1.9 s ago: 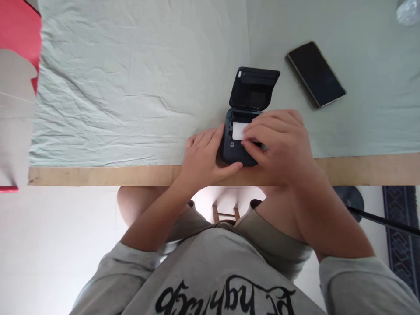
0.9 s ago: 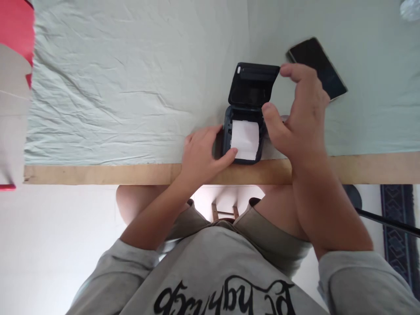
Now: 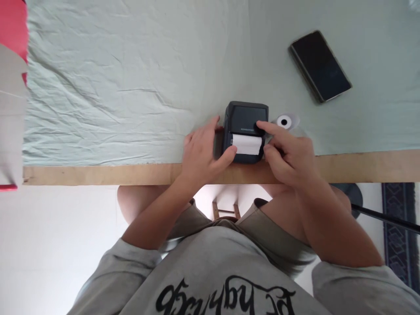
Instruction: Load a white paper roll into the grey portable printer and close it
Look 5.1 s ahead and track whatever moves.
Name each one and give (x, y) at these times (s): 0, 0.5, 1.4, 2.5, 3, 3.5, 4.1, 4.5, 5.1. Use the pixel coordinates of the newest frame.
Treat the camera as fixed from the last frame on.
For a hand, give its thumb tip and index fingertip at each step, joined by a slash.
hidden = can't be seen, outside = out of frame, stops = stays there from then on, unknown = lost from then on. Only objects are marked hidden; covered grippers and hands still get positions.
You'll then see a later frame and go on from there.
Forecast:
white paper roll with wide black core: (247, 144) (247, 144) (247, 144) (247, 144) (247, 144) (247, 144) (247, 144) (241, 128) (241, 124)
left hand: (233, 147)/(224, 120) (240, 162)/(239, 127) (238, 162)/(241, 128) (243, 164)/(228, 121) (242, 162)/(229, 120) (237, 144)/(226, 121) (234, 146)/(223, 121) (234, 146)/(224, 121) (231, 144)/(225, 123)
right hand: (267, 147)/(254, 125) (272, 143)/(253, 127) (265, 152)/(263, 120) (258, 150)/(265, 115) (260, 152)/(267, 116) (260, 127)/(255, 107) (266, 95)/(261, 93) (252, 111)/(243, 117) (247, 120)/(240, 112)

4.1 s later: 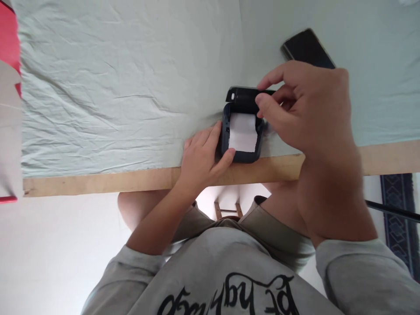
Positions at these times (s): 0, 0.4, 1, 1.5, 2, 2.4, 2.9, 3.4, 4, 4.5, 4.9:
white paper roll with wide black core: (243, 129) (238, 129) (239, 125) (240, 123) (379, 68) (326, 98) (307, 104) (302, 109) (306, 110) (311, 110) (311, 110)
right hand: (261, 97)/(256, 95) (248, 113)/(240, 118) (244, 121)/(237, 113) (244, 121)/(234, 109) (374, 74)/(380, 38) (299, 105)/(320, 86) (294, 115)/(311, 75) (278, 122)/(302, 80) (275, 131)/(277, 119) (270, 136)/(271, 120) (270, 134)/(273, 122)

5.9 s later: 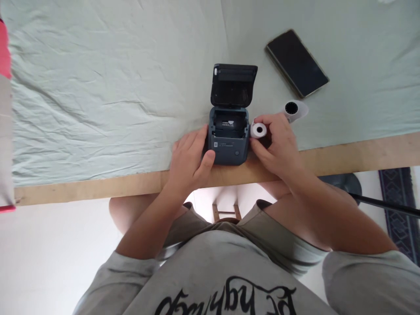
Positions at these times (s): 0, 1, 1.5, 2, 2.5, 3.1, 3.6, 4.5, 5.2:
white paper roll with narrow core: (259, 130) (258, 128) (270, 108) (235, 117) (230, 124) (224, 137) (222, 138) (227, 138) (230, 147)
right hand: (254, 139)/(251, 125) (254, 139)/(248, 116) (265, 115)/(267, 85) (239, 124)/(230, 115) (236, 127)/(235, 129) (228, 152)/(236, 159) (223, 157)/(236, 165) (223, 162)/(239, 170) (243, 124)/(253, 91)

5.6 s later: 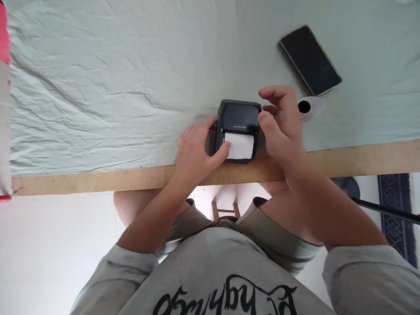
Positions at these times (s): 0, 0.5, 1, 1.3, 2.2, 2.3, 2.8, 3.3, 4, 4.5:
left hand: (225, 143)/(219, 123) (234, 149)/(229, 119) (180, 122)/(180, 132) (196, 131)/(176, 131) (233, 161)/(218, 119) (236, 167)/(220, 120) (237, 168)/(220, 117) (235, 165)/(221, 120) (235, 159)/(219, 119) (235, 159)/(216, 120)
right hand: (258, 115)/(259, 98) (241, 126)/(242, 107) (239, 128)/(243, 107) (239, 128)/(242, 107) (242, 127)/(243, 106) (242, 126)/(242, 105) (245, 170)/(245, 102) (244, 169)/(247, 97) (248, 135)/(246, 110) (256, 112)/(250, 100)

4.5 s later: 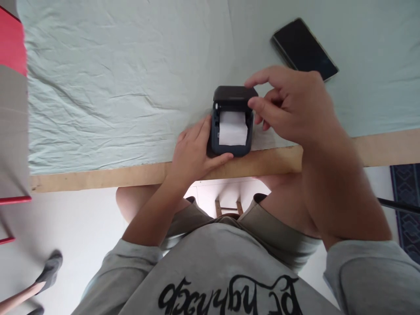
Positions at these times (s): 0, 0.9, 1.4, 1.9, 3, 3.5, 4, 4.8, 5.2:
white paper roll with wide black core: (293, 101) (293, 101) (293, 101) (293, 101) (275, 111) (273, 111) (278, 108) (281, 101) (238, 106)
white paper roll with narrow core: (232, 127) (231, 124) (364, 73) (355, 94) (339, 100) stops
right hand: (247, 105)/(241, 94) (229, 127)/(228, 114) (345, 78)/(301, 55) (323, 103)/(342, 94) (272, 126)/(270, 97) (270, 123)/(265, 102) (269, 120)/(267, 97) (267, 117)/(272, 83) (239, 112)/(235, 106)

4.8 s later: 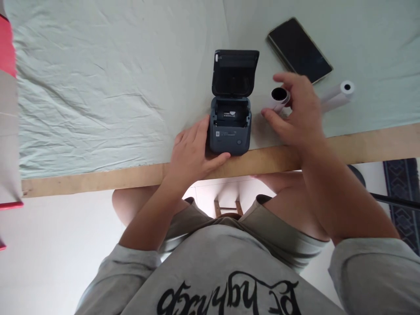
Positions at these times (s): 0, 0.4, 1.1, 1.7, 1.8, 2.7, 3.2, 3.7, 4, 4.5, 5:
white paper roll with wide black core: (278, 99) (236, 104) (228, 111) (225, 127) (226, 127) (233, 136) stops
left hand: (224, 152)/(210, 117) (228, 152)/(209, 118) (227, 153)/(210, 118) (221, 126)/(215, 118) (223, 128)/(215, 115) (226, 132)/(214, 113) (227, 136)/(226, 110) (225, 137)/(226, 112) (226, 137)/(225, 112) (229, 142)/(223, 111) (232, 153)/(214, 115)
right hand: (264, 115)/(268, 81) (237, 111)/(232, 105) (235, 114)/(237, 116) (232, 143)/(236, 148) (232, 145)/(236, 150) (258, 95)/(255, 74) (233, 114)/(230, 98) (231, 118)/(229, 101) stops

